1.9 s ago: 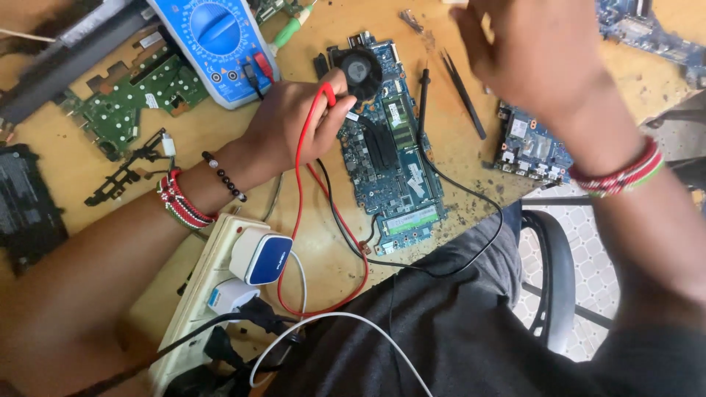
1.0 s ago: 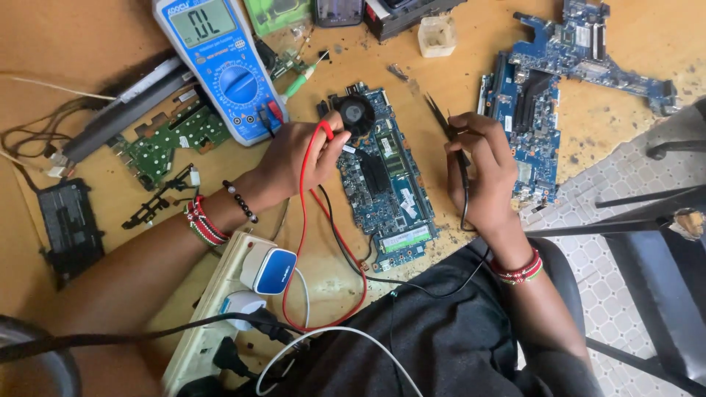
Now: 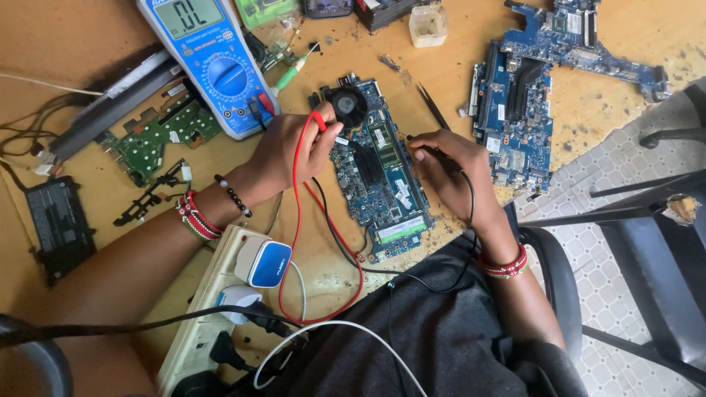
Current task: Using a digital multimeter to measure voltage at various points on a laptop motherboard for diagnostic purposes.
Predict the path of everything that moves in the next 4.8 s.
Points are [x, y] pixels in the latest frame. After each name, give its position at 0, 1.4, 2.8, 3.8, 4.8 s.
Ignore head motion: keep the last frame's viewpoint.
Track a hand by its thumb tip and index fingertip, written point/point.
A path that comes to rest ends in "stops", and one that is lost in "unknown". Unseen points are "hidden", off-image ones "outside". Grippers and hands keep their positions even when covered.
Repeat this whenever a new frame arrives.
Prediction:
black multimeter probe: [435, 152] [428, 154] [375, 144] [369, 151] [368, 154]
right hand: [418, 147]/[409, 143] [415, 148]/[403, 151] [359, 149]/[355, 137] [354, 151]/[349, 147] [351, 153]/[347, 151]

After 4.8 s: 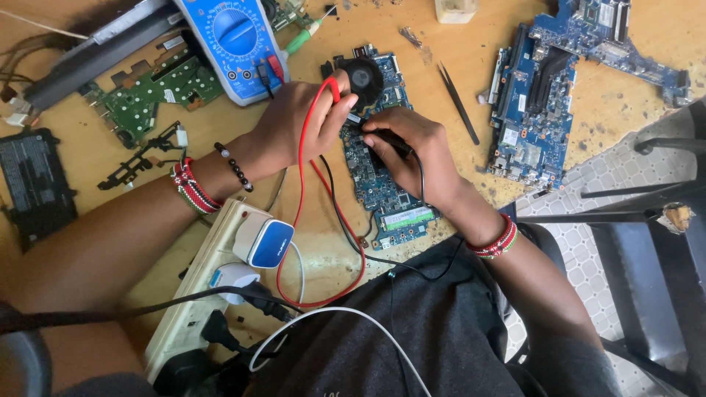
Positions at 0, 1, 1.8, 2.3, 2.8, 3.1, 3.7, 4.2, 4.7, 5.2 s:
black multimeter probe: [385, 136] [383, 136] [399, 91] [383, 85] [385, 87] [384, 87] [384, 89] stops
right hand: [365, 132]/[362, 130] [364, 140]/[363, 130] [377, 95]/[373, 82] [358, 98]/[356, 101] stops

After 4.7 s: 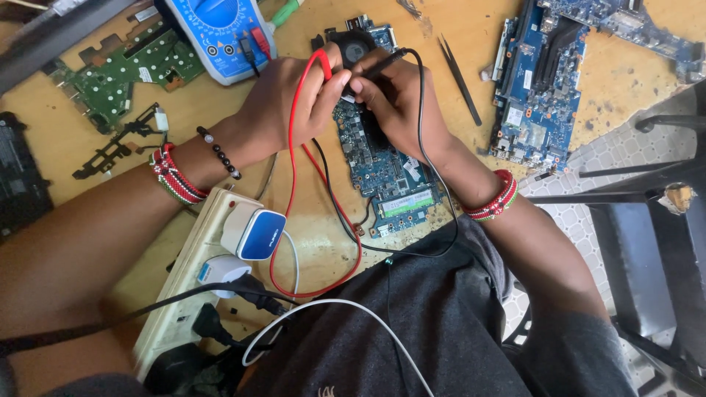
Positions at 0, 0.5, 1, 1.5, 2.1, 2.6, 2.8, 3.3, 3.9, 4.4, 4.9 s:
black multimeter probe: [377, 67] [376, 69] [377, 71] [377, 75] [380, 79] [379, 77] [379, 78] [378, 77] [383, 78] [381, 79] [379, 84]
left hand: [345, 76]/[328, 85] [344, 74]/[326, 84] [345, 75]/[328, 82] [335, 72]/[318, 88] stops

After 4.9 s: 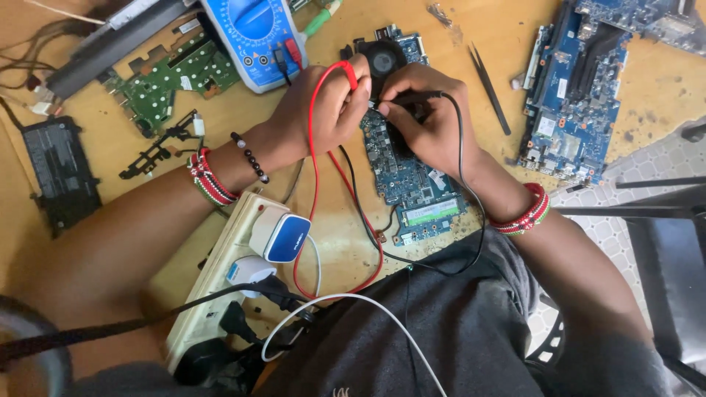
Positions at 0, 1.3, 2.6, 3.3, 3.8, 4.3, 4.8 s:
black multimeter probe: [409, 98] [414, 106] [403, 102] [405, 104] [438, 88] [498, 50] [459, 64]
right hand: [377, 101]/[383, 103] [388, 112]/[391, 106] [379, 107]/[382, 104] [379, 109]/[383, 106] [400, 85]/[405, 84] [470, 39]/[475, 38] [428, 63]/[436, 63]

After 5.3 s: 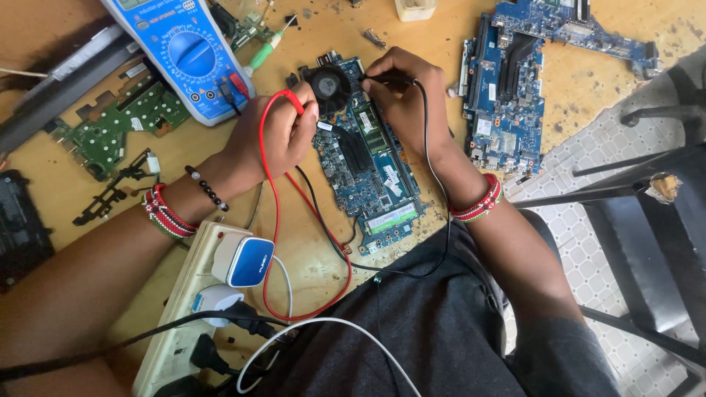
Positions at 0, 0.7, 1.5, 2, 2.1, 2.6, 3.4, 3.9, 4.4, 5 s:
black multimeter probe: [390, 78] [388, 78] [389, 81] [388, 81] [388, 82] [388, 81] [382, 84] [379, 92] [394, 77] [413, 221]
left hand: [314, 108]/[301, 123] [313, 107]/[300, 122] [314, 107]/[303, 121] [314, 107]/[302, 121] [314, 107]/[302, 120] [314, 107]/[302, 120] [313, 106]/[302, 120] [313, 106]/[300, 122] [312, 108]/[298, 126] [306, 98]/[315, 76]
right hand: [361, 79]/[367, 80] [363, 79]/[366, 82] [363, 84]/[368, 84] [363, 84]/[368, 85] [363, 85]/[368, 85] [364, 83]/[368, 82] [358, 85]/[363, 86] [361, 90]/[363, 91] [373, 75]/[374, 70] [388, 266]/[383, 227]

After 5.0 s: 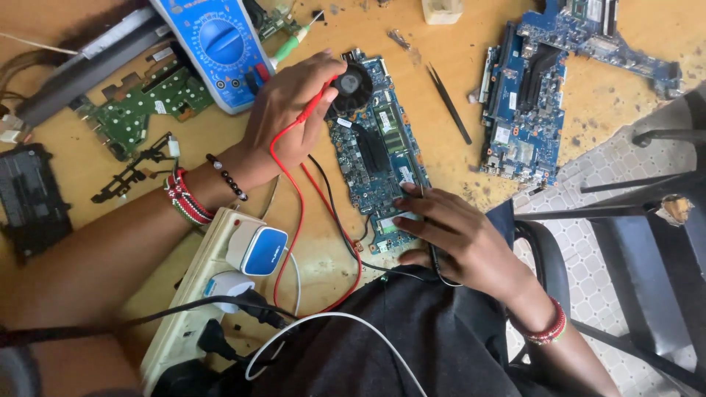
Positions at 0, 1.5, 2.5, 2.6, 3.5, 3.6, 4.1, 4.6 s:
red multimeter probe: [316, 101] [352, 168] [359, 187] [359, 187] [361, 191] [360, 190] [245, 290] [371, 201]
black multimeter probe: [427, 221] [669, 270] [663, 239] [663, 239] [667, 239] [675, 239] outside [678, 211]
blue laptop motherboard with fan and green label: [377, 151] [515, 181] [513, 177] [513, 177] [515, 175] [518, 182] [531, 206] [522, 212]
left hand: [330, 90]/[340, 68] [400, 237]/[418, 175] [412, 256]/[420, 195] [412, 254]/[421, 196] [415, 268]/[429, 200] [418, 267]/[430, 190] [428, 284]/[384, 275] [433, 234]/[439, 228]
right hand: [398, 263]/[396, 225] [600, 254]/[587, 268] [589, 231]/[584, 241] [588, 230]/[585, 240] [594, 230]/[588, 241] [608, 237]/[600, 240] [642, 250]/[639, 248] [628, 295]/[621, 223]

